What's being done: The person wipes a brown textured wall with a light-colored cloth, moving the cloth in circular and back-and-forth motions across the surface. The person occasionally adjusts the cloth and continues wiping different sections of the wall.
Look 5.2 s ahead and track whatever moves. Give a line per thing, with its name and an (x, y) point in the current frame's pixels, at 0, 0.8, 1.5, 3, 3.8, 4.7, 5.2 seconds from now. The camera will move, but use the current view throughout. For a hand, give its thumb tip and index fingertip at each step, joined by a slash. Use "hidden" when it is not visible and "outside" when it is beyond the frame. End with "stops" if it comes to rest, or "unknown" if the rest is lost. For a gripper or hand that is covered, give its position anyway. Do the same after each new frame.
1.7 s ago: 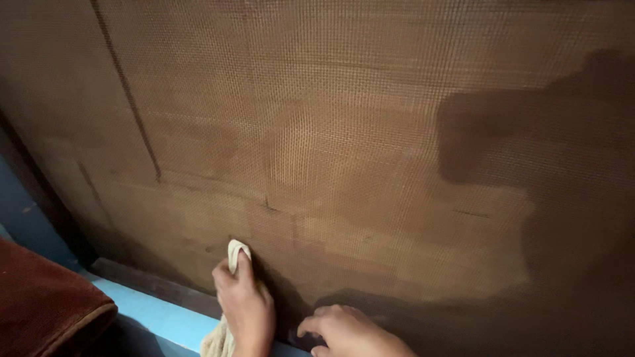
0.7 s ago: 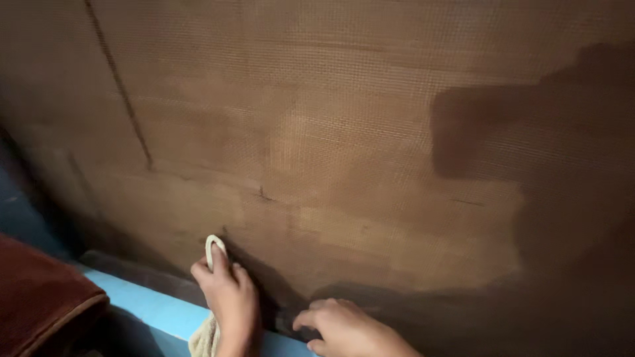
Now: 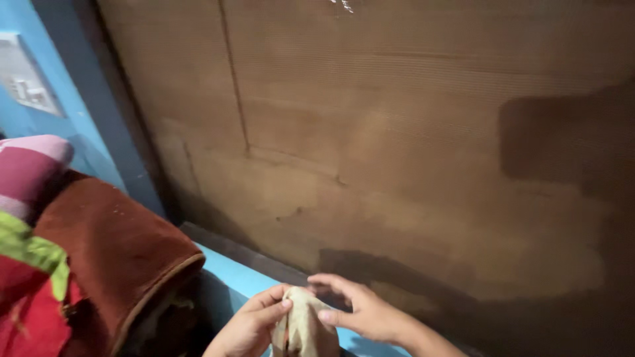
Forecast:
cream cloth with orange and yellow print: (303, 325) (329, 306) (268, 324) (278, 253) (284, 261) (288, 287) (295, 352)
left hand: (289, 300)/(304, 295) (276, 305)/(279, 297) (202, 265)/(206, 257) (318, 233)/(315, 222) (318, 239)/(312, 219) (275, 250)/(282, 229) (305, 294)/(312, 295)
right hand: (324, 314)/(314, 283) (351, 242)/(346, 242) (316, 306)/(317, 291) (376, 324)/(358, 303) (378, 329)/(360, 307) (366, 309)/(350, 285) (320, 340)/(308, 318)

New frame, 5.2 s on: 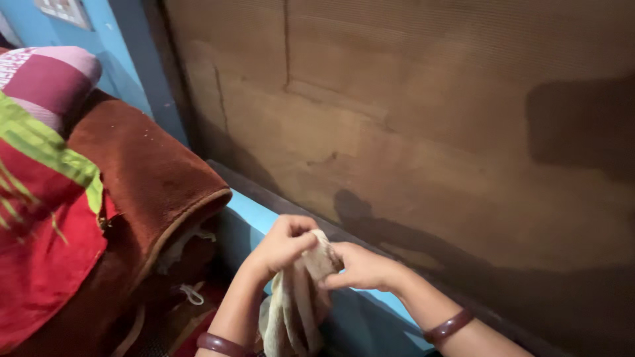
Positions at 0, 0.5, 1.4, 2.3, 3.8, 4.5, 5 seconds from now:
cream cloth with orange and yellow print: (298, 293) (335, 240) (334, 274) (320, 266) (307, 268) (300, 278) (311, 281)
left hand: (313, 240)/(320, 242) (325, 215)/(332, 203) (282, 216)/(278, 188) (283, 220)/(283, 190) (264, 213)/(248, 181) (256, 215)/(242, 183) (278, 220)/(276, 188)
right hand: (324, 284)/(313, 264) (370, 168)/(358, 162) (343, 217)/(342, 194) (326, 215)/(324, 196) (306, 219)/(301, 213) (301, 229)/(296, 215) (324, 237)/(306, 222)

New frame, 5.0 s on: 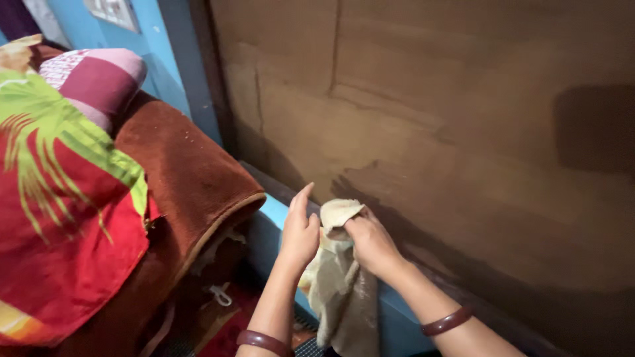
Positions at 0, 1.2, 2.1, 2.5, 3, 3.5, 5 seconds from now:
cream cloth with orange and yellow print: (341, 278) (354, 262) (444, 191) (389, 270) (371, 267) (365, 250) (353, 257)
left hand: (312, 216)/(311, 185) (346, 205)/(348, 207) (330, 190)/(329, 174) (325, 198)/(324, 179) (316, 197)/(303, 168) (310, 196)/(299, 168) (305, 199)/(298, 171)
right hand: (356, 235)/(338, 220) (362, 231)/(351, 223) (465, 94)/(474, 68) (369, 223)/(359, 208) (354, 219)/(350, 209) (349, 185)/(345, 174) (345, 195)/(336, 182)

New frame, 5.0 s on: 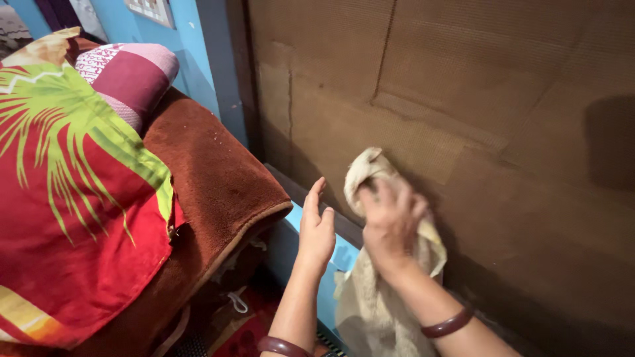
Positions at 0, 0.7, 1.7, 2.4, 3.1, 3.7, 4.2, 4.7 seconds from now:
cream cloth with orange and yellow print: (377, 278) (382, 257) (346, 266) (379, 247) (404, 290) (390, 292) (353, 283) (347, 280)
left hand: (329, 211)/(322, 179) (325, 212)/(313, 178) (321, 214)/(312, 180) (335, 213)/(330, 179) (383, 223)/(378, 185) (366, 223)/(362, 187) (331, 213)/(325, 182) (333, 215)/(328, 186)
right hand: (371, 209)/(363, 194) (390, 194)/(384, 177) (359, 204)/(370, 176) (403, 198)/(438, 171) (411, 235)/(442, 197) (384, 229)/(401, 203) (355, 232)/(374, 207) (350, 235)/(357, 210)

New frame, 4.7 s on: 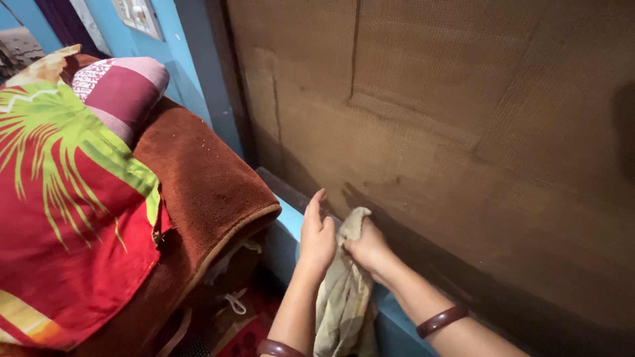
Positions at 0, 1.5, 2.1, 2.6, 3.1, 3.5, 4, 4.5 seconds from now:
cream cloth with orange and yellow print: (344, 286) (587, 99) outside outside outside outside (588, 266) (523, 316)
left hand: (326, 220)/(321, 191) (553, 114)/(605, 33) outside unknown
right hand: (345, 240)/(353, 213) outside outside outside outside (594, 34)/(558, 40) (561, 158)/(540, 150) (516, 225)/(499, 201)

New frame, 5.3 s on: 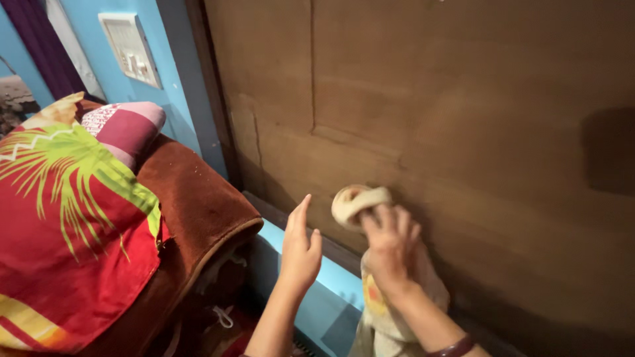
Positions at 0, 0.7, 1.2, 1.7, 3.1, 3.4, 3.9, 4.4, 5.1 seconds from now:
cream cloth with orange and yellow print: (382, 288) (363, 282) (364, 305) (361, 322) (356, 285) (351, 315) (330, 301) (323, 288) (312, 297)
left hand: (316, 231)/(307, 194) (322, 234)/(314, 201) (317, 246)/(311, 211) (312, 248)/(307, 214) (307, 249)/(301, 216) (307, 252)/(304, 216) (303, 240)/(292, 208) (300, 241)/(291, 209) (304, 254)/(303, 230)
right hand: (375, 237)/(364, 215) (387, 240)/(379, 211) (379, 256)/(365, 228) (358, 272)/(346, 263) (373, 231)/(362, 205) (349, 254)/(340, 249) (332, 249)/(332, 241) (337, 240)/(335, 221) (330, 282)/(312, 243)

